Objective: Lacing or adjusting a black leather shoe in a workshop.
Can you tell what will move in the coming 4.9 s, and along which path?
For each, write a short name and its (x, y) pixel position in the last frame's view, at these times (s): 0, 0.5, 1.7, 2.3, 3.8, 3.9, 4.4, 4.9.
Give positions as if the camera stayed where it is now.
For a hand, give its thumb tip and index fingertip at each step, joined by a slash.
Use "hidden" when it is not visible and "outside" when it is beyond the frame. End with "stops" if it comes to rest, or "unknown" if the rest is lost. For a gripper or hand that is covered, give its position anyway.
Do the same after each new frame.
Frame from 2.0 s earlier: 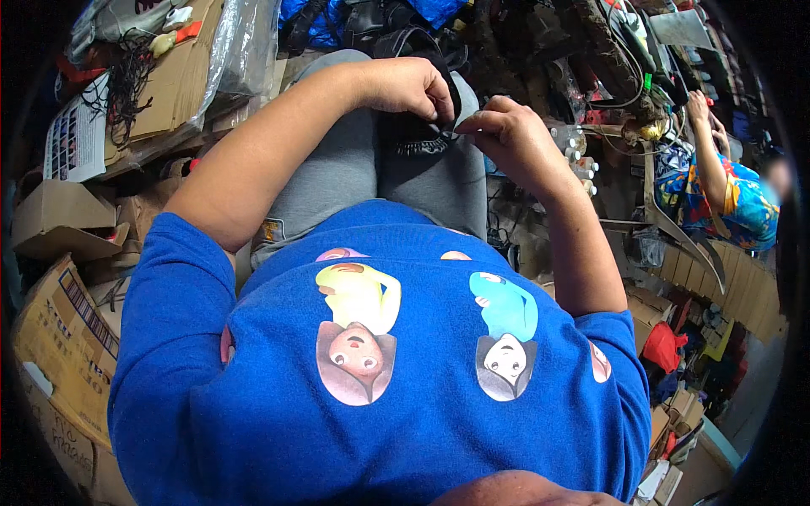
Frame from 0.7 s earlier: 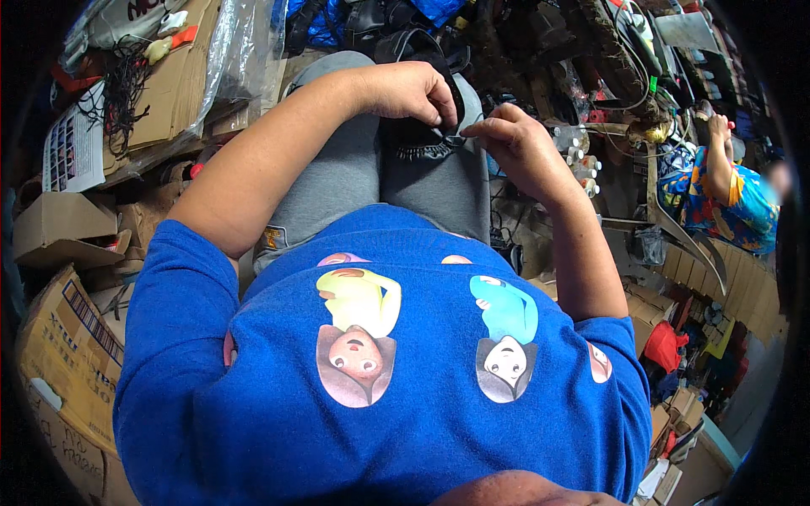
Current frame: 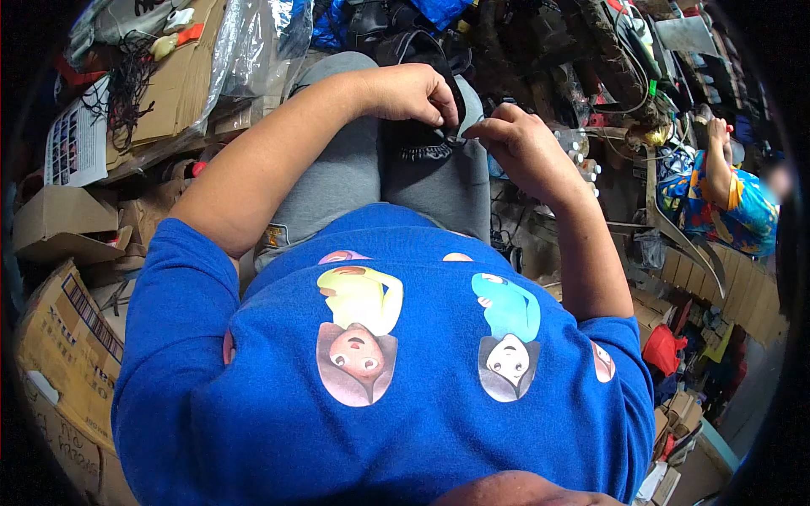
black leather shoe upper: (425, 95) (424, 95) (422, 88) (424, 81) (495, 130) (490, 130) (449, 100) (426, 96)
long black thread: hidden hidden (323, 107) (328, 101) (352, 117) (358, 119) (327, 117) (339, 119)
metal sewing needle: (456, 138) (455, 138) (447, 113) (446, 104) (500, 173) (495, 175) (457, 133) (438, 118)
left hand: (437, 126)/(450, 126) (438, 128)/(450, 127) (397, 161)/(406, 141) (404, 159)/(413, 145) (444, 207)/(466, 190) (436, 198)/(454, 191) (407, 168)/(424, 143) (411, 168)/(413, 151)
right hand: (486, 143)/(469, 133) (486, 134)/(464, 134) (441, 126)/(450, 121) (432, 126)/(448, 106) (488, 184)/(500, 190) (484, 185)/(495, 189) (453, 142)/(459, 144) (442, 133)/(445, 128)

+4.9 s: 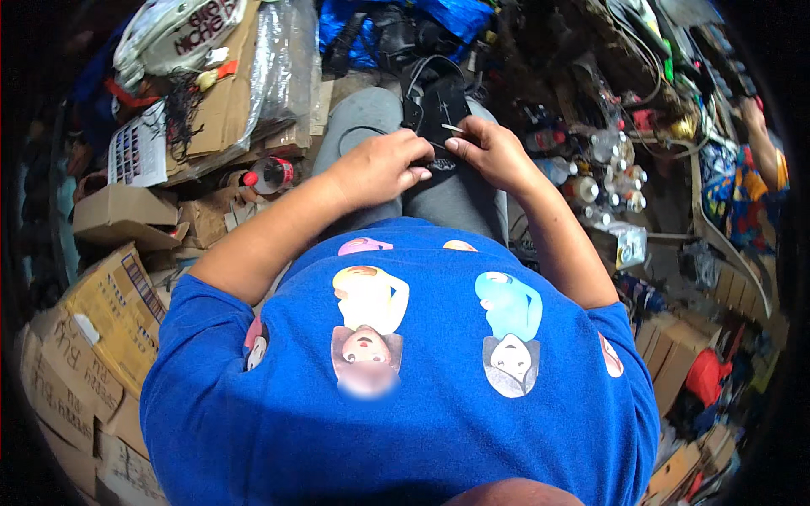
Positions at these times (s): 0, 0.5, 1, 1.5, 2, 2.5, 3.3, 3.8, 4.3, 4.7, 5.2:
long black thread: (358, 134) (382, 162) (383, 158) stops
metal sewing needle: (452, 128) (474, 153) stops
left hand: (423, 175)/(425, 159) (458, 136)/(464, 128) (460, 139)/(468, 135) (456, 137)/(472, 139) (456, 148)/(470, 146) (454, 147)/(470, 144) (453, 146)/(469, 141) (457, 141)/(467, 140) stops
right hand: (454, 141)/(461, 137) (491, 161)/(485, 150) (491, 161)/(487, 152) (488, 154)/(483, 143) (488, 160)/(482, 152) (484, 161)/(481, 150) (494, 163)/(479, 149) (485, 162)/(478, 150) (491, 163)/(477, 148) stops

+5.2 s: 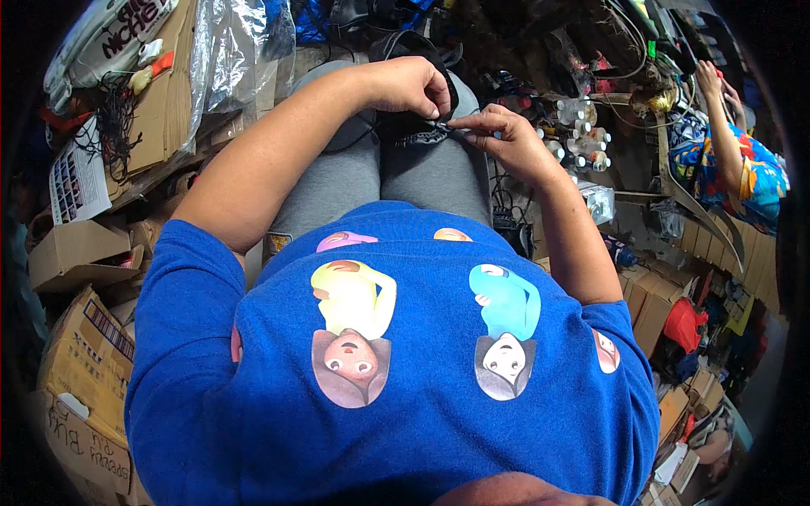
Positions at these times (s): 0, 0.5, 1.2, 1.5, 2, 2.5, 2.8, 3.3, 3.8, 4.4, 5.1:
black leather shoe upper: (416, 86) (417, 86) (420, 85) (419, 84) (418, 86) (418, 86) (418, 86) (420, 88) (417, 88) (420, 91) (443, 117)
long black thread: (354, 137) (353, 138) (354, 137) (353, 136) (353, 138) (353, 137) (352, 137) (353, 138) (348, 141) (325, 121) (332, 123)
metal sewing needle: (443, 125) (442, 126) (446, 127) (443, 124) (442, 127) (443, 128) (443, 128) (444, 129) (439, 128) (441, 155) (444, 191)
left hand: (433, 117)/(441, 114) (434, 118)/(441, 113) (430, 121)/(445, 117) (432, 119)/(441, 115) (432, 117)/(442, 117) (429, 117)/(443, 117) (429, 117)/(442, 118) (427, 124)/(440, 121) (425, 126)/(433, 116) (418, 163)/(424, 141) (405, 190)/(408, 185)
right hand: (470, 143)/(452, 126) (474, 141)/(454, 125) (469, 136)/(456, 124) (457, 133)/(449, 121) (472, 144)/(451, 128) (470, 144)/(452, 128) (473, 142)/(456, 127) (469, 139)/(453, 129) (453, 140)/(447, 127) (454, 137)/(455, 117) (455, 204)/(471, 188)

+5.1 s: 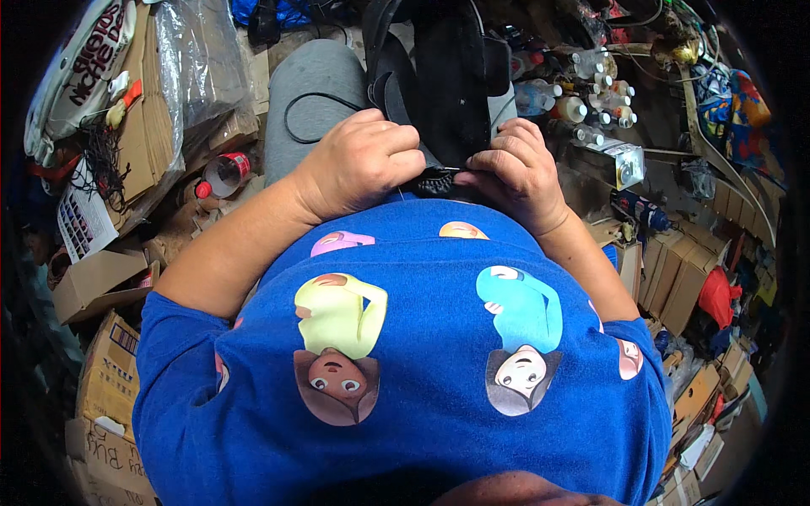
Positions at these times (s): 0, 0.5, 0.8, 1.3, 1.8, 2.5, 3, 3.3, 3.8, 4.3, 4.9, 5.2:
black leather shoe upper: (435, 86) (436, 94) (431, 79) (439, 89) (437, 72) (456, 53) (449, 48) (447, 49) (447, 52) (451, 54) (457, 51) (451, 34)
long black thread: (311, 114) (312, 113) (305, 113) (299, 121) (294, 122) (266, 140) (271, 136) (269, 134) (269, 137) (273, 133) (279, 130) (314, 186)
metal sewing needle: (449, 168) (457, 172) (456, 148) (462, 167) (462, 141) hidden hidden hidden hidden hidden hidden (488, 85)
metal sewing needle: (401, 195) (400, 200) (405, 196) (413, 191) (420, 186) (413, 153) (408, 160) (403, 161) (402, 173) (408, 172) (416, 171) hidden
left hand: (404, 174)/(405, 167) (405, 180)/(404, 175) (415, 153)/(419, 144) (413, 175)/(440, 163) (420, 178)/(435, 153) (424, 142)/(448, 116) (420, 148)/(464, 103) (419, 149)/(454, 108) (418, 152)/(452, 121) (419, 157)/(452, 132) (430, 150)/(459, 131) (476, 104)/(482, 74)
right hand: (463, 182)/(479, 163) (477, 179)/(487, 165) (475, 159)/(488, 148) (483, 173)/(485, 156) (484, 145)/(488, 132) (526, 125)/(519, 115) (480, 109)/(482, 109) (481, 115)/(487, 117) (484, 120)/(493, 124) (488, 119)/(496, 124) (497, 107)/(500, 116) (491, 95)/(487, 95)

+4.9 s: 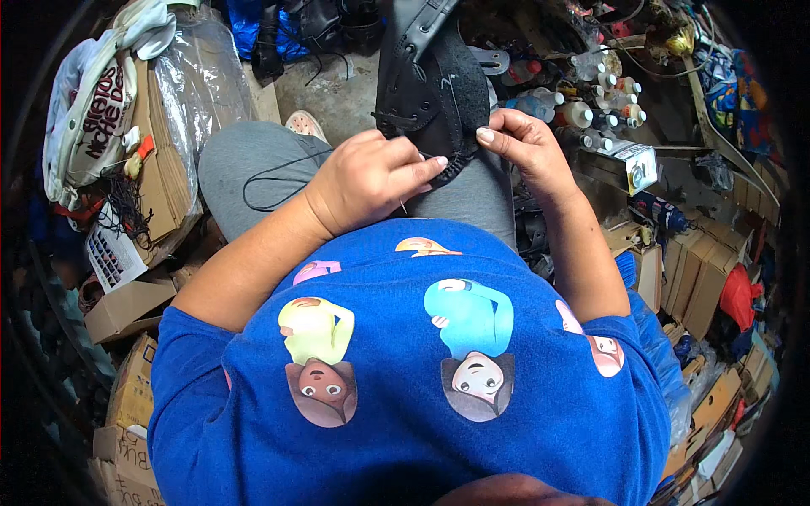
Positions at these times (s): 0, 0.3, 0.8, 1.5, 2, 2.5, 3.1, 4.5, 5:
black leather shoe upper: (433, 83) (425, 67) (394, 81) (391, 84) (387, 86) (393, 85) stops
long black thread: (276, 182) (312, 228) hidden hidden hidden hidden hidden hidden hidden
metal sewing needle: hidden (470, 112) (457, 121) (427, 128) (425, 125) (433, 126) stops
left hand: (416, 186)/(441, 165) (455, 137)/(458, 106) (420, 124)/(419, 112) (408, 118)/(425, 110) (407, 116)/(429, 112) (416, 120)/(436, 112) (428, 121)/(442, 111) (413, 126)/(436, 117) (424, 113)/(436, 109)
right hand: (479, 135)/(485, 143) (473, 123)/(471, 122) (475, 129)/(465, 121) (456, 136)/(448, 126) (451, 132)/(441, 119) (457, 131)/(444, 120) (457, 134)/(449, 122) (468, 140)/(450, 127) (474, 139)/(445, 125)

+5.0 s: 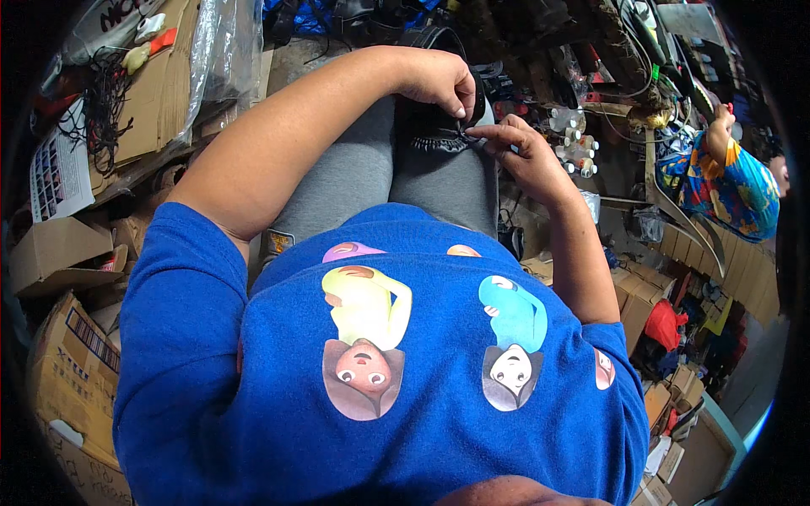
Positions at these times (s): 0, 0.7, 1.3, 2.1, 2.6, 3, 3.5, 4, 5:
black leather shoe upper: (439, 86) (439, 85) (439, 85) (436, 95) (435, 96) (434, 94) (450, 89) (458, 101) (452, 99)
long black thread: hidden hidden hidden (385, 97) (338, 114) (297, 133) (364, 128) (327, 101) (331, 110)
left hand: (460, 118)/(466, 118) (455, 117)/(463, 116) (446, 124)/(464, 119) (338, 37)/(340, 23) unknown
right hand: (490, 153)/(471, 134) (486, 151)/(469, 134) (474, 147)/(465, 133) (485, 171)/(463, 150) (463, 138)/(469, 123) (450, 130)/(461, 114) (462, 145)/(467, 142) (482, 139)/(479, 143) (477, 144)/(476, 145)

